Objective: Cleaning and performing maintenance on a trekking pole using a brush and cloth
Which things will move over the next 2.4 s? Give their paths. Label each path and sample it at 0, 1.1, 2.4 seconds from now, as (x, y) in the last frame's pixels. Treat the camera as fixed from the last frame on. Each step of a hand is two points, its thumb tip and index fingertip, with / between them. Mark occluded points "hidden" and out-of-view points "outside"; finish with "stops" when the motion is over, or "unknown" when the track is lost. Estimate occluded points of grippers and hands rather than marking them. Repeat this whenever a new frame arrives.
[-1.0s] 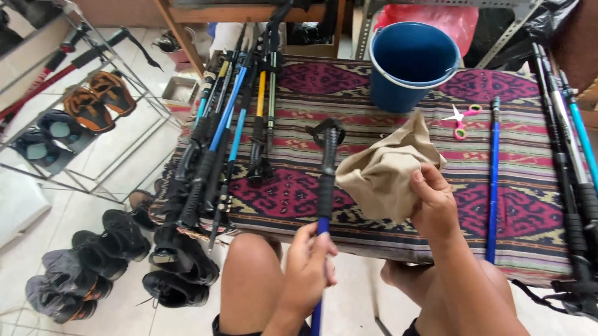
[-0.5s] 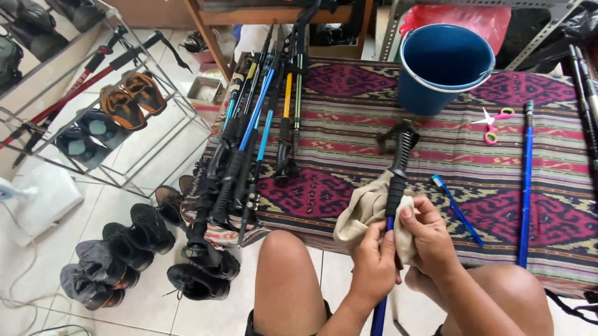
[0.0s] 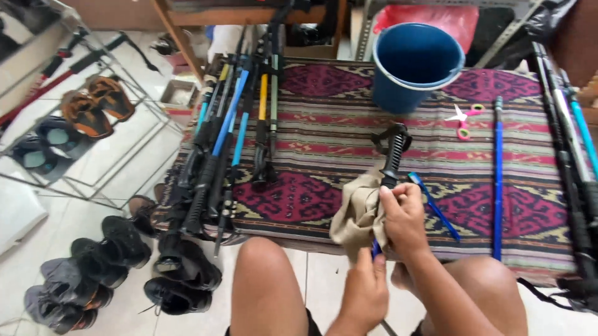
blue trekking pole with black grip: (381, 217) (399, 230) (354, 252)
beige cloth: (359, 213) (377, 195) (382, 189)
left hand: (381, 260)/(380, 259) (386, 263)/(397, 287) (354, 252)/(357, 252)
right hand: (387, 193)/(393, 194) (405, 178)/(398, 171) (388, 188)/(377, 174)

